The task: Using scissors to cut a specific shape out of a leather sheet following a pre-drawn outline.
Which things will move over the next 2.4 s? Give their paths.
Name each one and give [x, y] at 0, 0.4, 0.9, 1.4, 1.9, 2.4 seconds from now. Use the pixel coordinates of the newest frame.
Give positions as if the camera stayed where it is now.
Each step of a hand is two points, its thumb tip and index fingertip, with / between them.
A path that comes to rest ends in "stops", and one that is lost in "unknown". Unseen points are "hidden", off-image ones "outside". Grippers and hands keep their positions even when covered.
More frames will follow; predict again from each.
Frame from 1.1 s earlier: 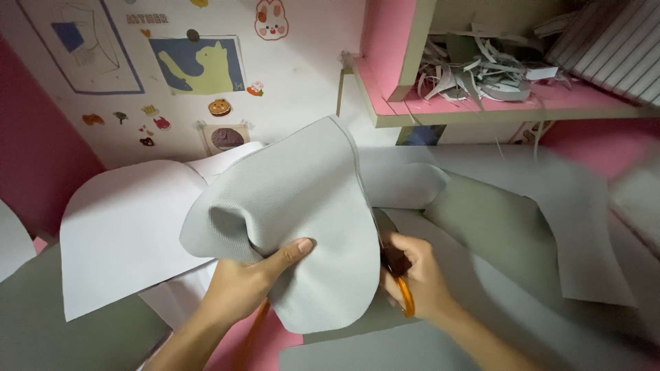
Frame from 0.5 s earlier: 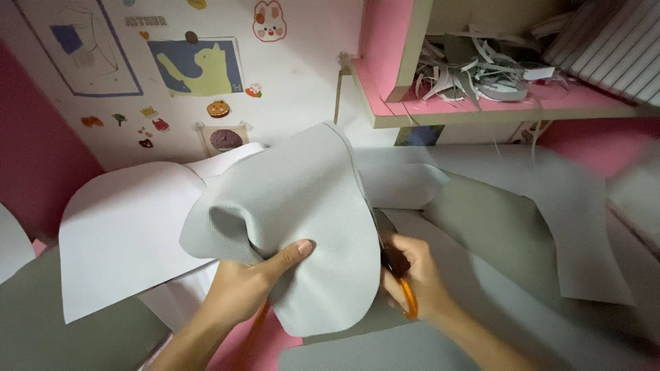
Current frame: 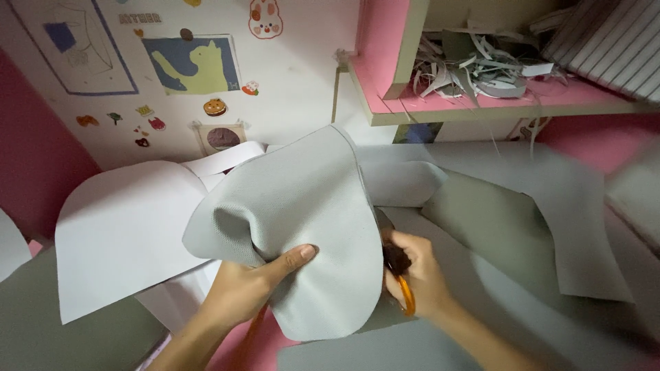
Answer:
light grey leather piece: [299, 229] [299, 228] [309, 239] [309, 237] [308, 237] [322, 247]
orange-handled scissors: [395, 266] [392, 264] [401, 263] [399, 262] [396, 260] [405, 256]
left hand: [309, 247]/[297, 206] [308, 246]/[298, 208] [319, 259]/[311, 222] [320, 257]/[310, 221] [318, 256]/[309, 219] [325, 268]/[318, 228]
right hand: [369, 263]/[363, 257] [371, 266]/[361, 255] [374, 252]/[374, 263] [364, 259]/[361, 246] [379, 264]/[364, 253] [376, 251]/[364, 236]

